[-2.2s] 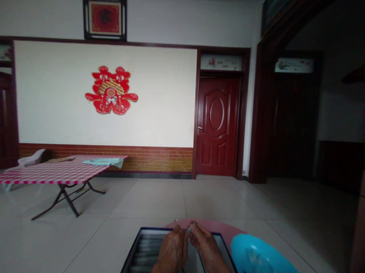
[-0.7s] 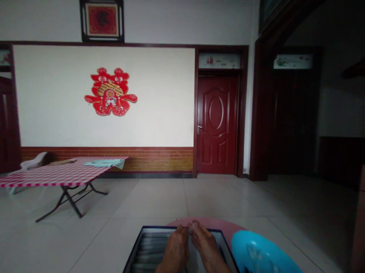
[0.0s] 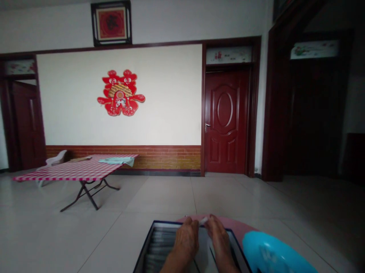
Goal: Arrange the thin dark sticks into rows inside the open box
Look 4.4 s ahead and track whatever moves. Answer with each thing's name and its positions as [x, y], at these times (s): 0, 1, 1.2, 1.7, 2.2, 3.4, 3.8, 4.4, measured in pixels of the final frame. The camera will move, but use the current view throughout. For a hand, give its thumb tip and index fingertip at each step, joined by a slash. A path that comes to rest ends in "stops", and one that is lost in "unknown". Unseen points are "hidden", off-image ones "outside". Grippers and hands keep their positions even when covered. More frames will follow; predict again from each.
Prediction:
translucent capped pen: [200, 223] [175, 239] [176, 240] hidden hidden hidden hidden hidden
translucent pen barrel: hidden hidden hidden hidden [164, 235] [190, 215] [191, 217] [192, 223]
thin dark pen refill: hidden [198, 266] [198, 266] [198, 266] [198, 266] [198, 266] [206, 250] [221, 222]
left hand: [194, 227]/[198, 224] [172, 251]/[175, 256] [168, 254]/[175, 252] [166, 246]/[171, 246] [162, 241]/[166, 246] [190, 220]/[191, 212] [187, 221]/[191, 212] [191, 225]/[194, 220]
right hand: [211, 216]/[207, 216] [199, 223]/[195, 225] [197, 232]/[193, 233] outside outside [202, 265]/[197, 260] unknown

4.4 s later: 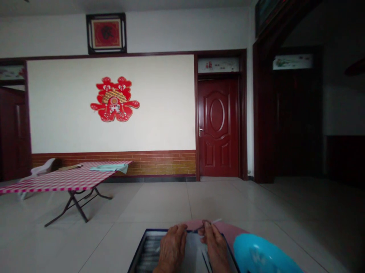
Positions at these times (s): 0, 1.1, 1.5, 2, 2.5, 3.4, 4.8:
translucent pen barrel: [185, 230] [191, 235] [190, 233] [192, 232] [192, 228] [194, 226] [196, 232]
thin dark pen refill: [205, 225] [203, 233] hidden hidden hidden hidden hidden
left hand: [183, 232]/[186, 226] [189, 238]/[193, 234] [185, 239]/[192, 229] [193, 233]/[197, 235] [195, 230]/[198, 229] [196, 230]/[197, 225] [197, 235]/[201, 238]
right hand: [207, 221]/[201, 227] [203, 224]/[202, 227] [196, 231]/[190, 234] [259, 250]/[249, 248] [272, 270]/outside outside unknown

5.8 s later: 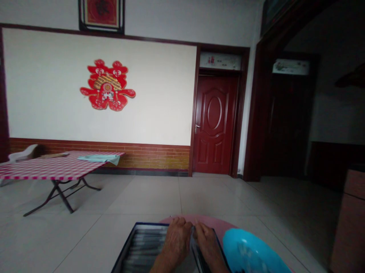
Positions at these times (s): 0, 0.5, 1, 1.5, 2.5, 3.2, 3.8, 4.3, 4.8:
translucent pen barrel: [188, 226] [187, 226] [187, 227] [188, 226] [185, 228] [175, 220] [171, 210] [186, 224] [188, 221]
small dark pen tip: [193, 227] [192, 227] [191, 227] [192, 226] [188, 228] [185, 227] [173, 207] hidden hidden
left hand: [188, 229]/[192, 231] [186, 230]/[191, 231] [185, 231]/[190, 231] [185, 232]/[189, 231] [182, 234]/[187, 236] [177, 211]/[178, 223] [177, 213]/[174, 207] [183, 228]/[184, 220] [182, 228]/[188, 221]
right hand: [197, 223]/[192, 230] [195, 225]/[190, 230] [194, 226]/[190, 228] [195, 226]/[190, 229] [192, 228]/[188, 237] [190, 221]/[186, 237] [193, 221]/[187, 225] [249, 260]/[249, 261] [224, 229]/[225, 236]

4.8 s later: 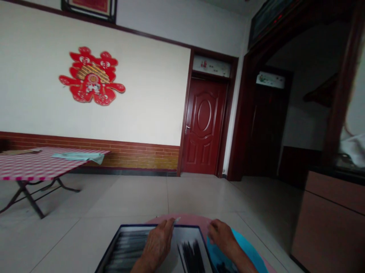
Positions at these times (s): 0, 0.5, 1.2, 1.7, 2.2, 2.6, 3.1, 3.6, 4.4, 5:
translucent pen barrel: [175, 221] [176, 220] [175, 225] [171, 227] [171, 228] [172, 228] [175, 227] [143, 235] hidden hidden
translucent pen cap: hidden [182, 219] [179, 224] [177, 223] [175, 227] [176, 228] [178, 226] hidden hidden hidden
left hand: [169, 228]/[175, 220] [168, 232]/[176, 218] [168, 235]/[177, 223] [168, 230]/[172, 234] [166, 235]/[170, 238] [166, 238]/[169, 239] [170, 233]/[173, 230] [137, 241]/[141, 246] [137, 241]/[142, 241] [133, 231]/[138, 233]
right hand: [209, 226]/[209, 233] [185, 218]/[185, 218] [179, 221]/[178, 225] [180, 219]/[176, 218] [177, 222]/[176, 228] [177, 224]/[176, 229] [181, 220]/[178, 223] [176, 222]/[171, 225] outside outside

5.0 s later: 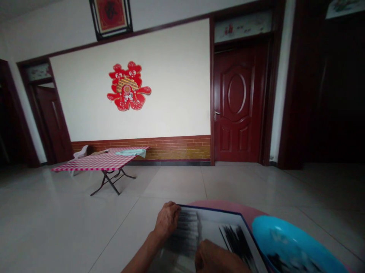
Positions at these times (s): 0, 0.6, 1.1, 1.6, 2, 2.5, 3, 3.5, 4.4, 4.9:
translucent pen barrel: [178, 210] [194, 220] [198, 199] [201, 202] [198, 201] [203, 207] [205, 208] [204, 210] [206, 207] [206, 205]
thin dark pen refill: hidden hidden hidden hidden [218, 207] [223, 202] [222, 203] [216, 207] hidden hidden
left hand: [177, 210]/[181, 212] [183, 200]/[184, 201] [200, 198]/[201, 195] [201, 204]/[203, 200] [203, 205]/[206, 198] [208, 210]/[211, 209] [207, 212]/[211, 210] [205, 212]/[209, 218] [204, 209]/[207, 203] [206, 209]/[209, 203]
right hand: outside/[193, 272] [206, 236]/[204, 241] [220, 224]/[216, 225] unknown

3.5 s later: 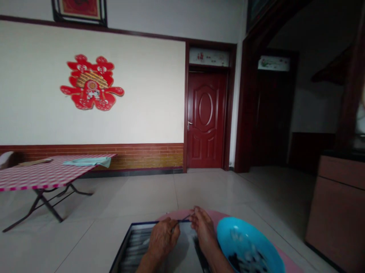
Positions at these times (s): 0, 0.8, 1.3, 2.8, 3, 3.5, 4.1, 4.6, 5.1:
left hand: [175, 224]/[178, 230] [174, 222]/[177, 214] [176, 221]/[179, 214] [175, 222]/[178, 215] [175, 221]/[179, 216] [176, 223]/[180, 221] [174, 221]/[178, 221] [176, 224]/[180, 225] [176, 225]/[180, 226]
right hand: [194, 207]/[192, 210] [181, 217]/[176, 214] [242, 248]/[236, 246] [181, 217]/[179, 214] [180, 219]/[179, 215] [180, 219]/[178, 218] [180, 219]/[179, 222] [181, 215]/[180, 224] [182, 217]/[181, 225]

